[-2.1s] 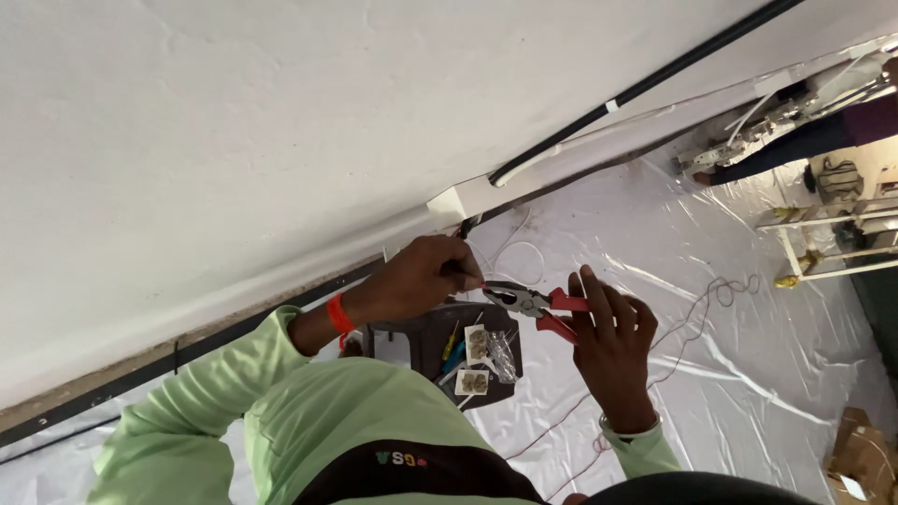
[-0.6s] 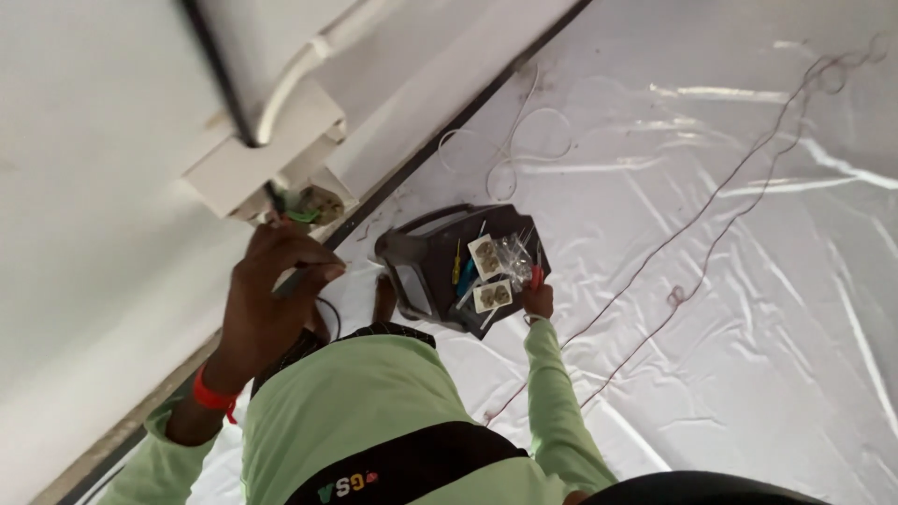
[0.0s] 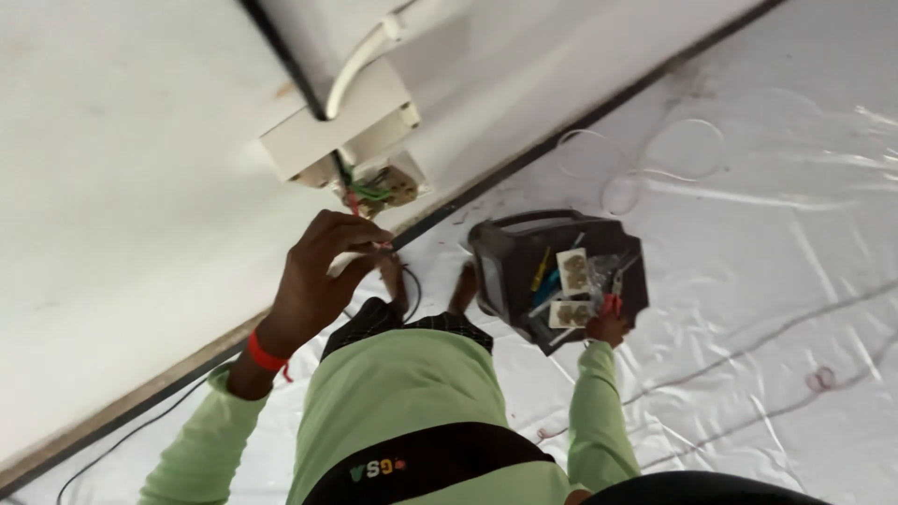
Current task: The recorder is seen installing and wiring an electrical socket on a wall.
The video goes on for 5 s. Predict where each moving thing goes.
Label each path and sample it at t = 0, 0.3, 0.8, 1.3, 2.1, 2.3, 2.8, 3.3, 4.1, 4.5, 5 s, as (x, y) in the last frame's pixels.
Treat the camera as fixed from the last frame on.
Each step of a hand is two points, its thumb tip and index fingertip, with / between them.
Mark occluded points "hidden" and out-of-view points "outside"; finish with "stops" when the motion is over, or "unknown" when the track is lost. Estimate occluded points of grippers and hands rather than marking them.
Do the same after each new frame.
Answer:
red-handled pliers: (613, 297) (619, 296) (577, 322) stops
white socket faceplate: (389, 187) (389, 187) (389, 187) (416, 233) (407, 238) (396, 242) (387, 244) (387, 253) (388, 252) (403, 240) (417, 238)
red wires: (354, 208) (353, 211) (374, 222) (355, 229) (381, 207) (383, 210) (374, 217) (375, 226) (366, 240) stops
left hand: (376, 259)/(382, 236) (363, 246)/(370, 233) (394, 249)/(400, 237) (407, 261)/(418, 254) (425, 265)/(445, 241) (434, 267)/(441, 245) (431, 262)/(438, 250) (423, 286)/(432, 261) (393, 267)/(397, 223) (383, 267)/(388, 226) (395, 273)/(389, 234)
right hand: (598, 318)/(611, 292) (596, 316)/(622, 303) (486, 224)/(468, 208) (513, 216)/(488, 212) (529, 224)/(498, 222) (526, 226)/(499, 219) (514, 233)/(489, 226) (502, 244)/(481, 236) (483, 262)/(456, 280) (538, 302)/(543, 299) (535, 284)/(549, 286)

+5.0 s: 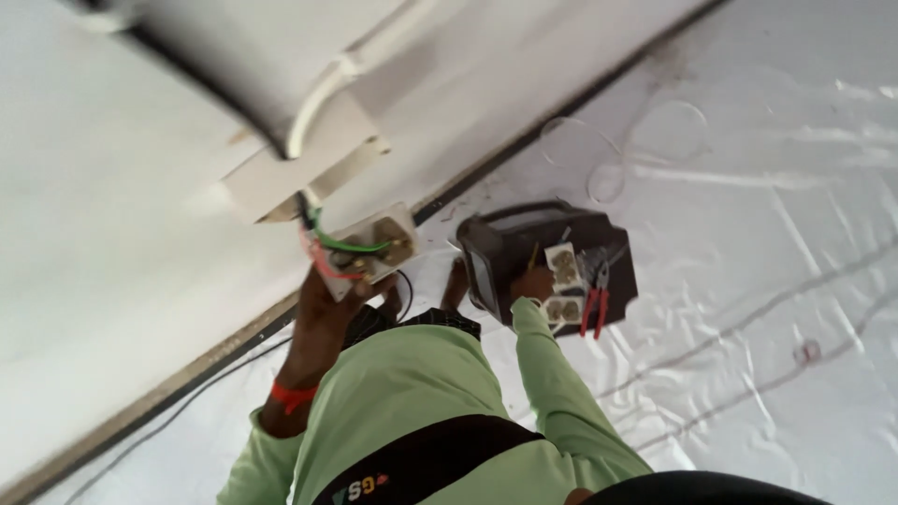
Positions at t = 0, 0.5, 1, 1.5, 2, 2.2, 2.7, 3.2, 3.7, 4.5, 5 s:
white socket faceplate: (369, 251) (405, 249) (396, 258) (389, 257) (391, 257) (392, 253) (413, 248) (413, 243) (411, 249) (405, 254) (402, 253)
yellow screwdriver: (533, 258) (474, 270) hidden outside outside outside outside (95, 434) (74, 443) outside outside
left hand: (361, 282)/(353, 240) (418, 280)/(393, 231) (410, 284)/(389, 238) (406, 279)/(388, 239) (411, 280)/(391, 242) (405, 279)/(387, 233) (428, 277)/(398, 232) (424, 275)/(399, 222) (421, 277)/(396, 232) (422, 277)/(387, 235) (415, 277)/(387, 235)
right hand: (523, 270)/(538, 270) (548, 264)/(549, 249) (498, 297)/(484, 283) (472, 298)/(460, 282) (464, 298)/(453, 284) (472, 301)/(462, 283) (466, 298)/(476, 293) (466, 292)/(473, 305) (458, 299)/(463, 302) (453, 308)/(455, 279) (445, 299)/(443, 285)

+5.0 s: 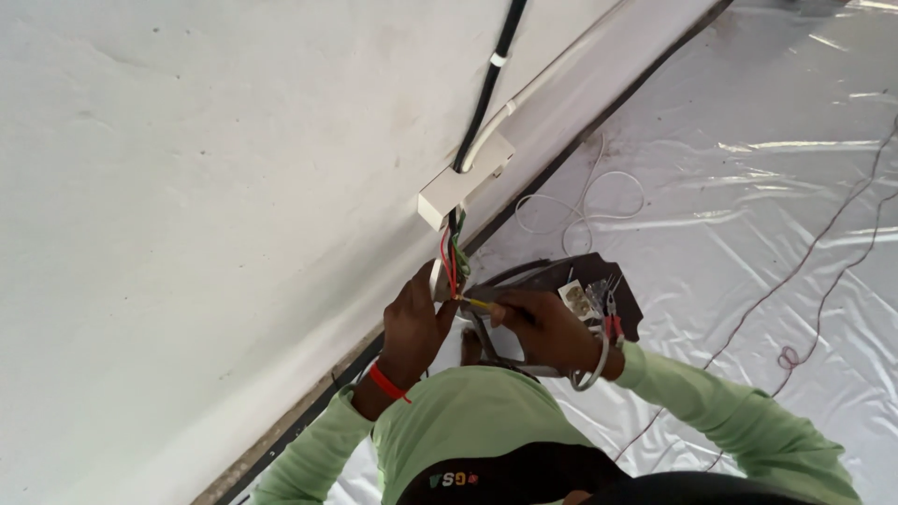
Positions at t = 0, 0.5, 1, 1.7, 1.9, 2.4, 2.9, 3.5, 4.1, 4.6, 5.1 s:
white socket faceplate: (445, 278) (439, 280) (438, 274) (439, 285) (442, 297) (455, 306) (448, 314) (435, 294) (410, 279) (401, 280) (403, 277)
yellow screwdriver: (480, 304) (478, 302) (510, 292) (499, 266) (501, 271) (453, 299) (457, 278) (459, 303) (458, 325) (451, 347) (444, 362)
black wire: hidden hidden (437, 267) (447, 278) (447, 283) (446, 280) (445, 276) (437, 271) (428, 292) stops
left hand: (455, 300)/(433, 261) (456, 294)/(428, 262) (445, 293)/(427, 272) (443, 302)/(429, 270) (441, 310)/(431, 272) (443, 303)/(454, 280) (415, 296)/(465, 282) (422, 281)/(448, 267) (407, 277)/(403, 239) (411, 284)/(399, 263) (411, 281)/(403, 261)
right hand: (493, 314)/(486, 304) (498, 319)/(488, 296) (494, 308)/(491, 288) (488, 287)/(476, 285) (500, 290)/(476, 293) (444, 304)/(435, 292) (451, 286)/(447, 268) (459, 294)/(446, 287) (455, 303)/(437, 306) (458, 313)/(433, 305) (454, 316)/(445, 304)

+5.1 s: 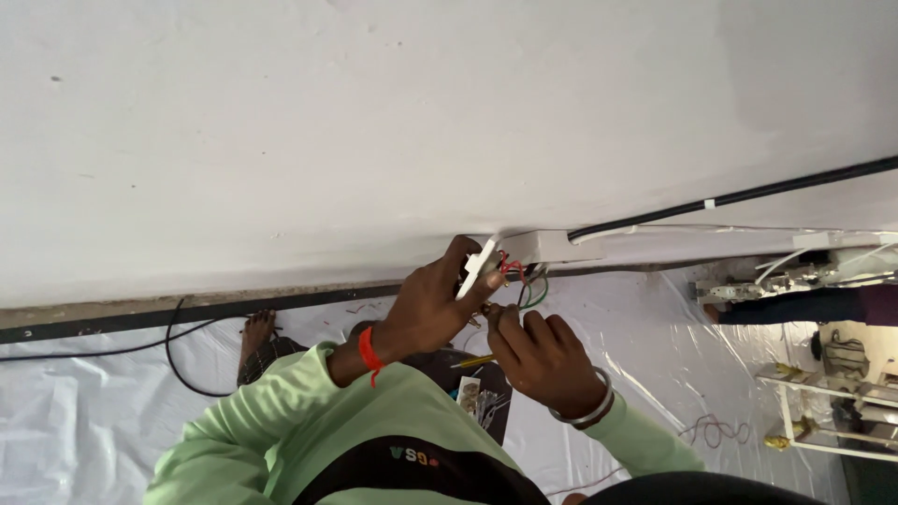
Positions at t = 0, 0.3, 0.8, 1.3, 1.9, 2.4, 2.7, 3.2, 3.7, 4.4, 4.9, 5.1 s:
white socket faceplate: (480, 269) (484, 269) (492, 265) (491, 272) (489, 295) (466, 298) (444, 315) (443, 323) (473, 310) (486, 315) (474, 314) (476, 315)
yellow screwdriver: (474, 362) (490, 366) (495, 363) (502, 358) hidden hidden hidden hidden (546, 381) (560, 380) stops
black wire: (522, 292) (519, 293) (521, 291) (524, 288) (596, 291) stops
left hand: (498, 274)/(477, 258) (504, 273)/(482, 261) (497, 295)/(520, 259) (504, 259)/(507, 261) (508, 296)/(515, 297) (497, 317)/(499, 303) (472, 299)/(481, 298) (479, 340)/(484, 316) (490, 315)/(499, 299) (510, 324)/(513, 291) (500, 329)/(504, 305) (505, 331)/(505, 304)
right hand: (504, 325)/(504, 311) (511, 339)/(497, 308) (513, 339)/(497, 310) (514, 331)/(495, 311) (501, 377)/(513, 340) (505, 381)/(515, 337) (513, 371)/(516, 324) (512, 407)/(495, 374) (566, 408)/(579, 372) (586, 410)/(587, 384) (564, 404)/(584, 368) (568, 409)/(584, 376)

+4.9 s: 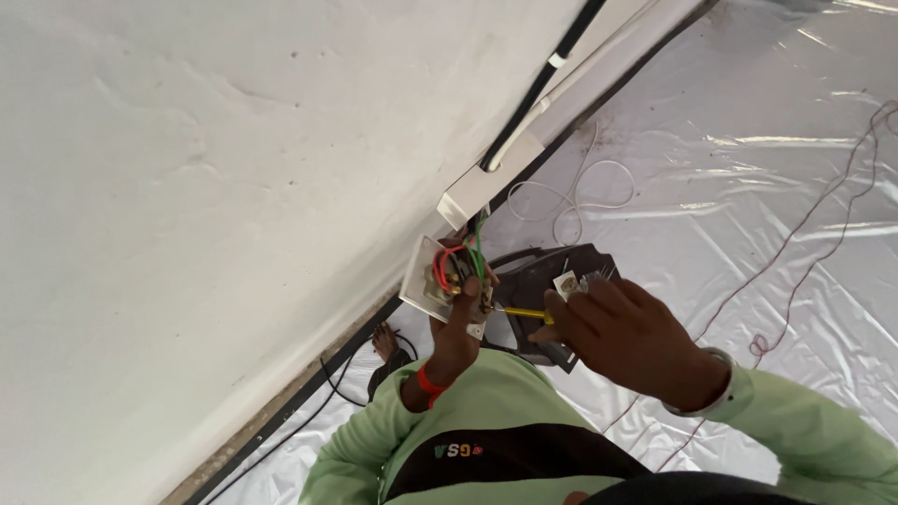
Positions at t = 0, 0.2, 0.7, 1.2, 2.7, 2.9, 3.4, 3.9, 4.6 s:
white socket faceplate: (442, 286) (443, 286) (443, 288) (447, 287) (452, 278) (449, 274) (453, 274) stops
yellow screwdriver: (528, 313) (530, 309) (544, 315) (527, 307) (532, 312) (522, 309) (514, 312) (517, 319) (509, 318)
right hand: (550, 328)/(546, 291) (560, 329)/(555, 294) (553, 326)/(553, 313) (556, 326)/(550, 302) (560, 327)/(551, 303) (545, 316)/(544, 311) (532, 316)/(538, 325) (534, 330)/(527, 320) (537, 341)/(520, 312)

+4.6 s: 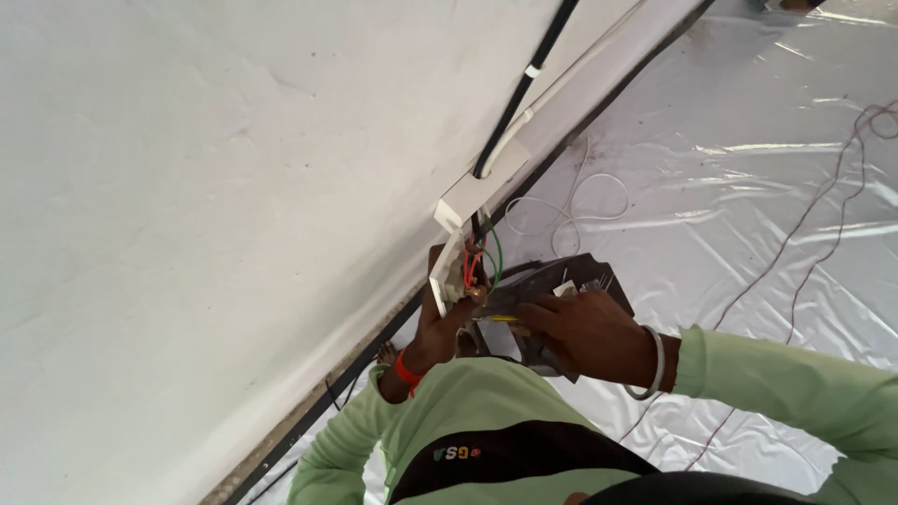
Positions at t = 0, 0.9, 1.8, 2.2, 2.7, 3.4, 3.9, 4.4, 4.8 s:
white socket faceplate: (453, 275) (421, 294) (481, 297) (476, 296) (471, 251) (457, 200) (469, 204) (463, 204) (459, 205)
yellow screwdriver: (505, 318) (483, 319) (524, 266) (526, 265) (517, 202) (503, 155) (517, 157) hidden hidden
red wires: (471, 262) (471, 262) (471, 262) (496, 265) (473, 229) (457, 189) hidden hidden hidden
black wire: (487, 260) (487, 260) (487, 260) (489, 281) (473, 247) hidden hidden hidden hidden
left hand: (479, 296)/(468, 249) (450, 308)/(430, 262) (487, 328)/(458, 281) (460, 292)/(469, 239) (431, 231)/(438, 220) (414, 223)/(430, 213) (415, 235)/(427, 212) (437, 122)/(413, 109) (323, 164)/(301, 165)
right hand: (534, 341)/(517, 312) (499, 328)/(496, 321) (510, 286)/(514, 272) (511, 288)/(512, 264) (494, 235)/(499, 220) (479, 191)/(487, 174) (493, 174)/(489, 168) (305, 363)/(294, 357) (349, 493)/(335, 487)

